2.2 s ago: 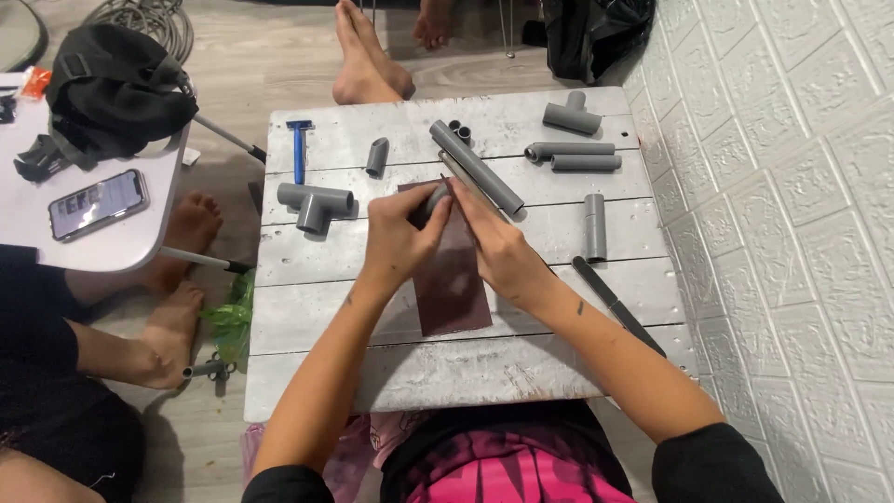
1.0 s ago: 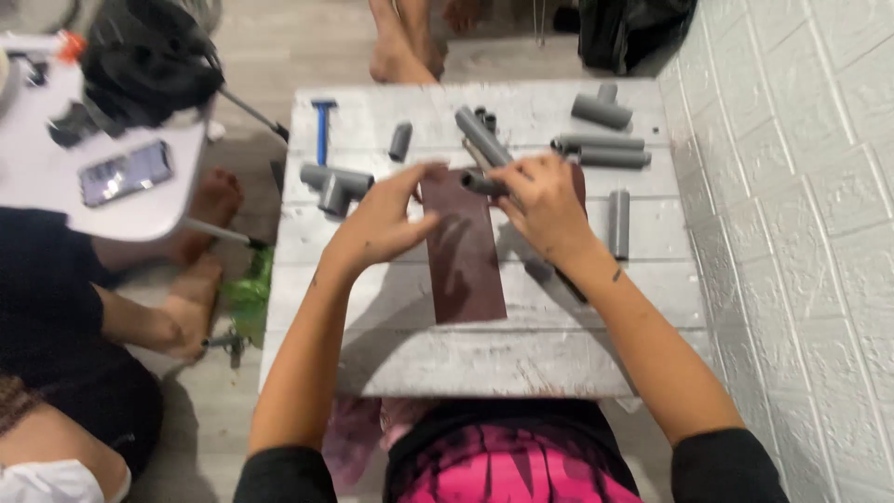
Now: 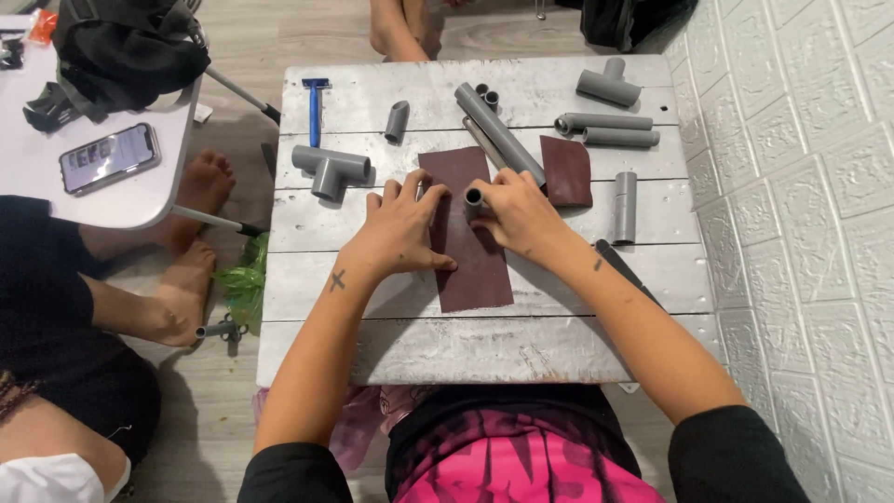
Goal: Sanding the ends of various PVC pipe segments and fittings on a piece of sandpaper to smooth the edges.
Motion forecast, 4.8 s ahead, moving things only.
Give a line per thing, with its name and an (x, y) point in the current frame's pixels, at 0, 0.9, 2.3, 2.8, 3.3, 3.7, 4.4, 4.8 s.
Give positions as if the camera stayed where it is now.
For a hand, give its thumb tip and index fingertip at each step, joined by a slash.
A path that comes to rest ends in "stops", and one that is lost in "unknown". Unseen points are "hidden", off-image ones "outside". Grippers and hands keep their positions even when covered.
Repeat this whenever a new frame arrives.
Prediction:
short gray PVC pipe: (475, 203) (471, 212) (475, 219) (475, 219) (475, 219) (475, 219) (482, 206) (500, 178)
left hand: (448, 270)/(442, 192) (446, 270)/(440, 192) (423, 212)/(422, 181) (785, 435)/(852, 364) (611, 296)/(653, 256) (453, 256)/(453, 191) (451, 268)/(448, 200) (455, 251)/(458, 181)
right hand: (477, 226)/(475, 208) (468, 236)/(467, 211) (499, 227)/(508, 169) (715, 315)/(698, 258) unknown

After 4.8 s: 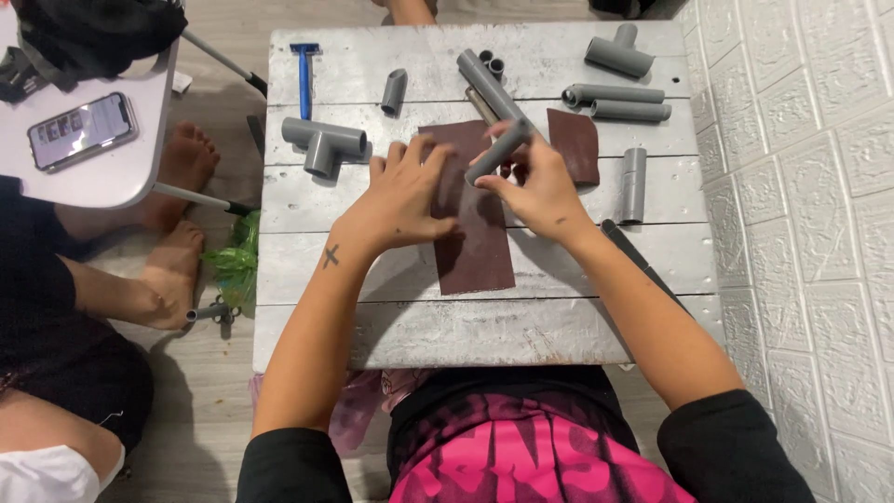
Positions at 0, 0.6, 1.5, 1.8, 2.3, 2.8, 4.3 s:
short gray PVC pipe: (499, 151) (457, 145) (470, 138) (470, 140) (467, 141) (471, 141) (463, 138)
small maroon sandpaper piece: (574, 147) (565, 142) (542, 140) (517, 148) (532, 179) (540, 173) (535, 191)
left hand: (450, 229)/(453, 155) (485, 156)/(491, 131) (485, 153)/(488, 116) (479, 150)/(486, 112) (481, 150)/(496, 125) (483, 150)/(498, 126) (480, 143)/(479, 109)
right hand: (474, 185)/(493, 136) (539, 179)/(558, 137) (578, 154)/(553, 129) (520, 182)/(506, 169) (524, 171)/(512, 177) (531, 160)/(522, 171) (514, 170)/(495, 150)

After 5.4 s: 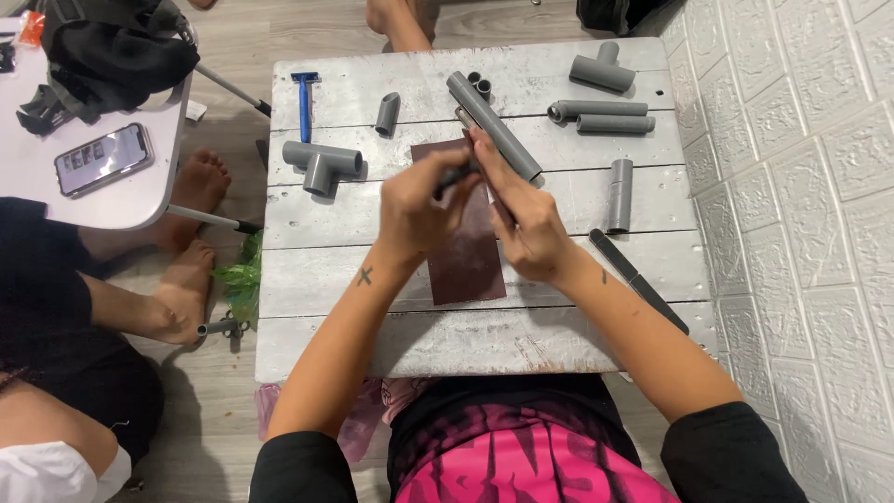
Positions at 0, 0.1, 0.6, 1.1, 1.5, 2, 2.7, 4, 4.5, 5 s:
short gray PVC pipe: (451, 175) (476, 186) (455, 172) (445, 174) (458, 187) (439, 161) (457, 162) (476, 186) (447, 157) (443, 164)
small maroon sandpaper piece: (493, 193) (509, 186) (506, 193) (496, 201) (498, 192) (518, 157) (493, 189) (498, 180) (484, 189) (486, 186)
left hand: (479, 169)/(472, 153) (491, 182)/(484, 165) (480, 175)/(475, 151) (477, 177)/(469, 157) (481, 179)/(474, 157) (459, 159)/(456, 134) (468, 169)/(462, 144) (487, 186)/(484, 166) (464, 168)/(458, 140) (475, 169)/(469, 144)
right hand: (493, 196)/(473, 140) (504, 186)/(480, 128) (504, 191)/(482, 139) (491, 202)/(474, 146) (496, 195)/(472, 142) (525, 176)/(505, 117) (489, 191)/(475, 138) (504, 181)/(484, 135) (489, 188)/(471, 140) (492, 182)/(473, 133)

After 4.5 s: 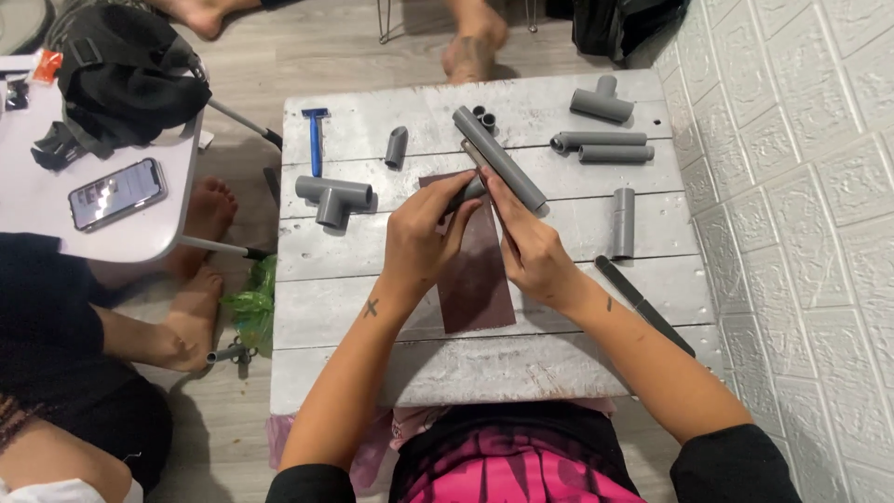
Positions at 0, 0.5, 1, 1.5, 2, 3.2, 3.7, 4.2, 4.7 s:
short gray PVC pipe: (465, 193) (465, 202) (500, 284) (478, 204) (470, 197) (468, 195) (449, 186) (485, 193) (489, 198)
small maroon sandpaper piece: (501, 224) (504, 222) (555, 168) (517, 205) (502, 211) (496, 198) (510, 188) (508, 183) (501, 184)
left hand: (481, 203)/(475, 178) (493, 205)/(487, 182) (504, 299)/(521, 266) (489, 208)/(489, 182) (485, 203)/(483, 179) (487, 200)/(482, 179) (467, 184)/(459, 164) (493, 200)/(489, 177) (497, 203)/(491, 183)
right hand: (505, 222)/(489, 178) (509, 217)/(492, 173) (564, 180)/(560, 127) (517, 203)/(503, 155) (507, 210)/(488, 164) (502, 221)/(479, 160) (524, 211)/(503, 159) (516, 209)/(503, 153) (512, 228)/(500, 156)

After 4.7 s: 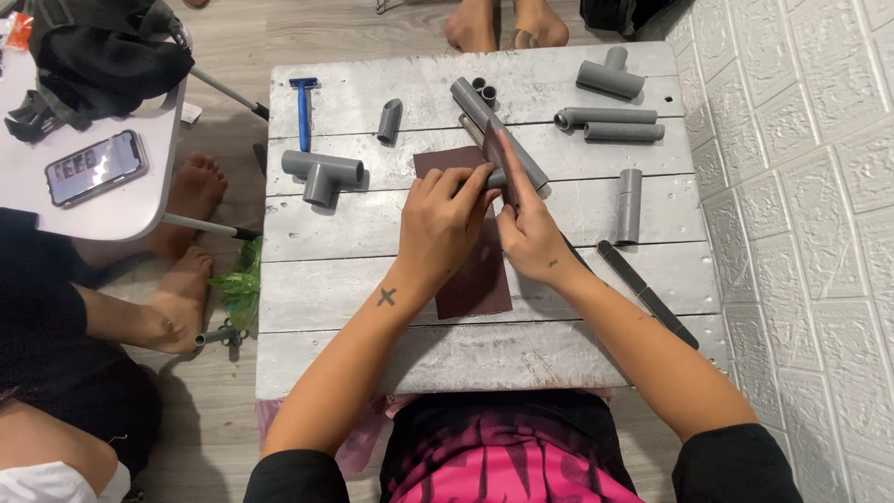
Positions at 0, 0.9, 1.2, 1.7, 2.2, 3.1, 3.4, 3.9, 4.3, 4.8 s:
short gray PVC pipe: (486, 180) (482, 174) (472, 166) (456, 166) (467, 183) (501, 189) (471, 219) stops
small maroon sandpaper piece: (500, 165) (492, 163) (494, 188) (483, 196) (529, 208) (563, 179) stops
left hand: (495, 185)/(489, 163) (490, 183)/(483, 162) (485, 178)/(477, 159) (477, 176)/(476, 153) (476, 193)/(485, 168) (456, 174)/(458, 167) (448, 156)/(438, 162) (717, 292)/(768, 257) (830, 358)/outside (697, 403)/(783, 396)
right hand: (510, 212)/(499, 135) (507, 217)/(492, 138) (503, 217)/(490, 138) (492, 214)/(490, 154) (506, 231)/(500, 157) (476, 208)/(487, 179) (469, 244)/(470, 177) (740, 218)/(817, 226) unknown

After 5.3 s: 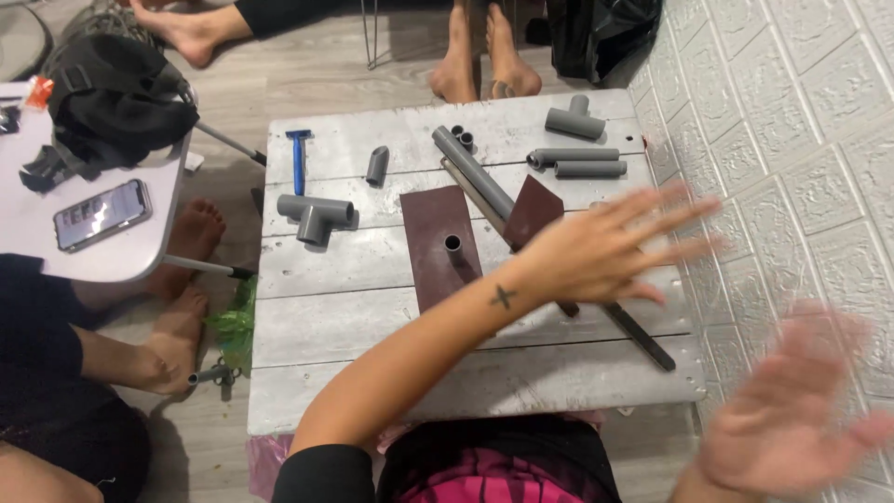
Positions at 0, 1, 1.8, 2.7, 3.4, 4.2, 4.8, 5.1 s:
short gray PVC pipe: (454, 250) (454, 250) (470, 235) (464, 250) (510, 288) (524, 237) (465, 242) (463, 245)
left hand: (695, 331)/(746, 272) (416, 267)/(422, 229) (438, 268)/(440, 255) (465, 275)/(461, 210) (418, 242)/(433, 219) (415, 244)/(427, 221) (462, 270)/(452, 198) (462, 273)/(457, 201)
right hand: (871, 419)/(828, 322) (477, 275)/(460, 219) (455, 254)/(462, 229) (461, 248)/(465, 239) (493, 322)/(503, 277) (518, 250)/(520, 230) (462, 254)/(461, 229) (460, 260)/(460, 236)

